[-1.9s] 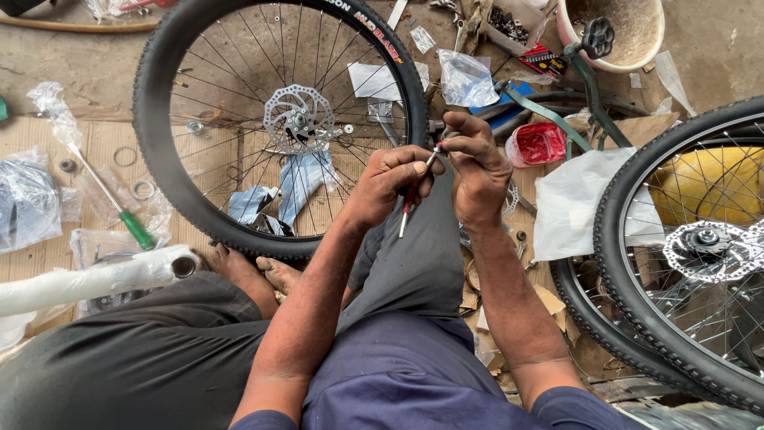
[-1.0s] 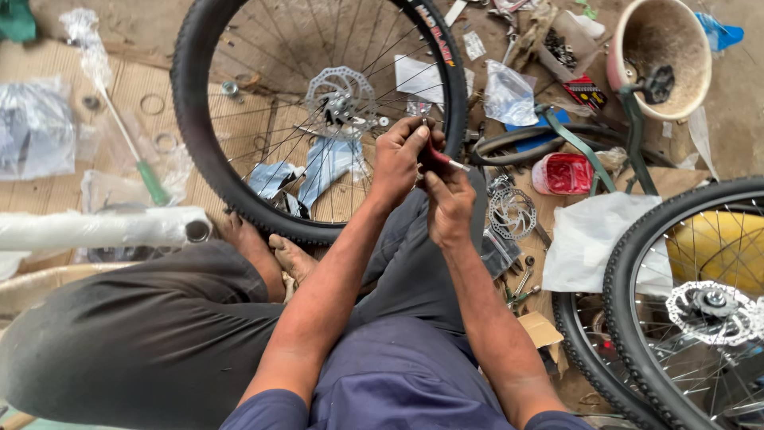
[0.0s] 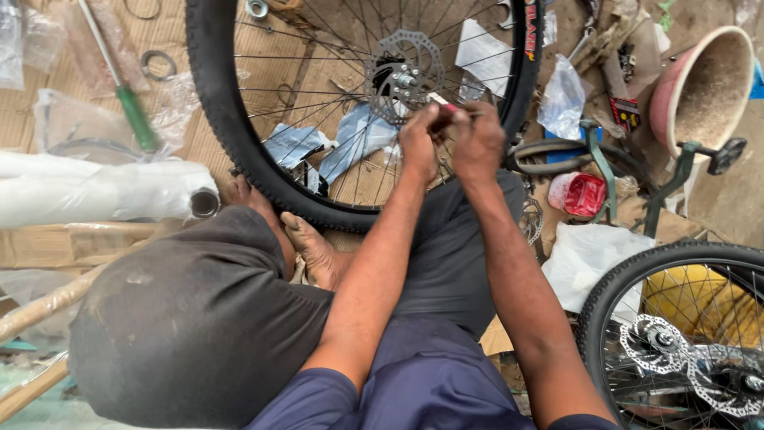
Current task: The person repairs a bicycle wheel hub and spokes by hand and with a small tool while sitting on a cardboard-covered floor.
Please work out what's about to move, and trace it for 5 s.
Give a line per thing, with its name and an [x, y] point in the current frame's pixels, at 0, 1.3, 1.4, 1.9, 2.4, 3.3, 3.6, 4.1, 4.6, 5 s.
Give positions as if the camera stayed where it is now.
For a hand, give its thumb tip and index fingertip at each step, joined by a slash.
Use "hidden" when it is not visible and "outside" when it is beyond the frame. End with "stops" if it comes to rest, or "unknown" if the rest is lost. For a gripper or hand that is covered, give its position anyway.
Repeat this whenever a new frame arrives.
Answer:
bicycle wheel with disc rotor and red-lettered tire: [368, 74] [399, 89] [407, 86] [397, 81] [374, 71] [392, 61] [416, 58] [408, 66] [368, 65] [374, 65]
red three-way hex wrench: [449, 111] [473, 175] [479, 173] [411, 170] [363, 198] [368, 190] [380, 194] [378, 190] [373, 185] [358, 193]
left hand: [432, 113]/[441, 108] [438, 217]/[405, 186] [436, 229]/[412, 189] [396, 152]/[400, 152] [368, 182]/[357, 185] [371, 179]/[365, 188] [384, 175]/[378, 191] [375, 181]/[372, 187] [372, 173]/[364, 183] [361, 178]/[349, 181]
right hand: [464, 110]/[469, 107] [473, 169]/[477, 165] [475, 168]/[478, 165] [404, 168]/[404, 154] [474, 158]/[481, 153] [401, 144]/[398, 134] [370, 126]/[365, 115] [460, 145]/[460, 142] [576, 213]/[583, 206] [579, 241]/[585, 230]

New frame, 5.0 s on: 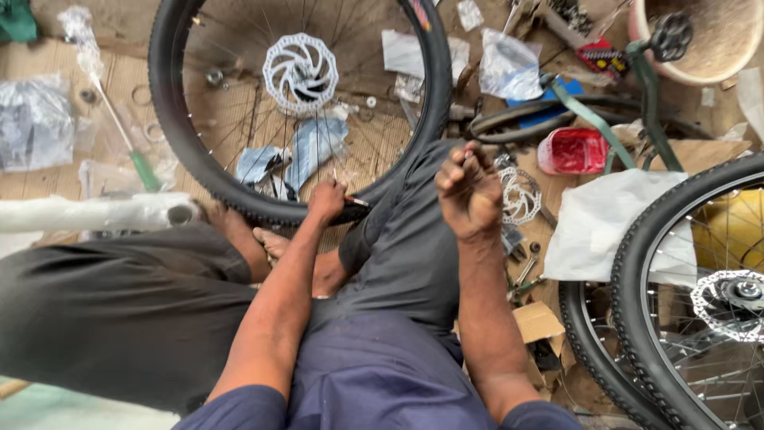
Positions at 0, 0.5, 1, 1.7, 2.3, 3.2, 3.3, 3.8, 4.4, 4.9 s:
red three-way hex wrench: [347, 198] [406, 170] [436, 158] [441, 152] [448, 144] [447, 149] [448, 147] [445, 144] [456, 134] [469, 149]
left hand: [345, 184]/[338, 190] [417, 161]/[413, 154] [438, 167]/[437, 159] [435, 160]/[435, 158] [444, 153]/[435, 150] [438, 156]/[437, 151] [439, 157]/[440, 148] [444, 152]/[439, 142] [460, 140]/[455, 133] [471, 165]/[468, 148]
right hand: [476, 160]/[471, 145] [461, 151]/[462, 143] [471, 146]/[464, 138] [469, 142]/[469, 135] [469, 141]/[469, 129] [461, 138]/[461, 134] [463, 137]/[465, 131] [460, 146]/[465, 130] [447, 177]/[450, 149] [469, 170]/[466, 147]

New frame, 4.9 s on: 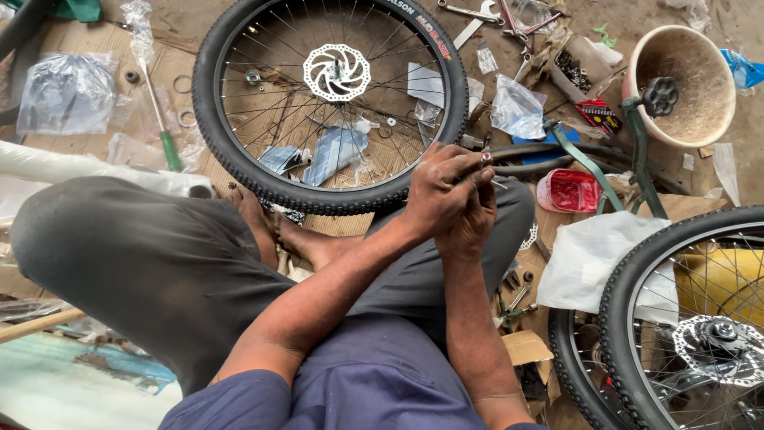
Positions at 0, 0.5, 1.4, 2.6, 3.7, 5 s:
bicycle wheel with disc rotor and red-lettered tire: [331, 87] [333, 86] [346, 96] [358, 110] stops
red three-way hex wrench: [483, 161] [488, 170] [437, 139] [409, 126] [408, 119] [410, 117]
left hand: [487, 172]/[485, 158] [416, 167]/[408, 156] [401, 200]/[399, 195] [390, 147]/[393, 143] stops
right hand: [478, 183]/[478, 162] [492, 182]/[494, 173] [437, 142]/[441, 135] [408, 131]/[410, 127] [409, 125]/[413, 124] [410, 124]/[414, 122]

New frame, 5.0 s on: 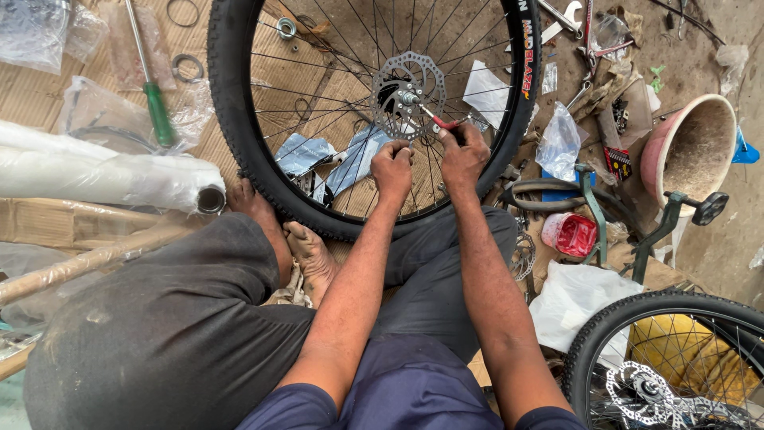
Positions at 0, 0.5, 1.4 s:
red three-way hex wrench: [446, 124] [439, 117] [422, 98]
left hand: [406, 149]/[409, 144] [404, 139]/[403, 135] [416, 110]/[405, 84]
right hand: [444, 133]/[449, 131] [448, 123]/[449, 114] [444, 109]/[433, 103]

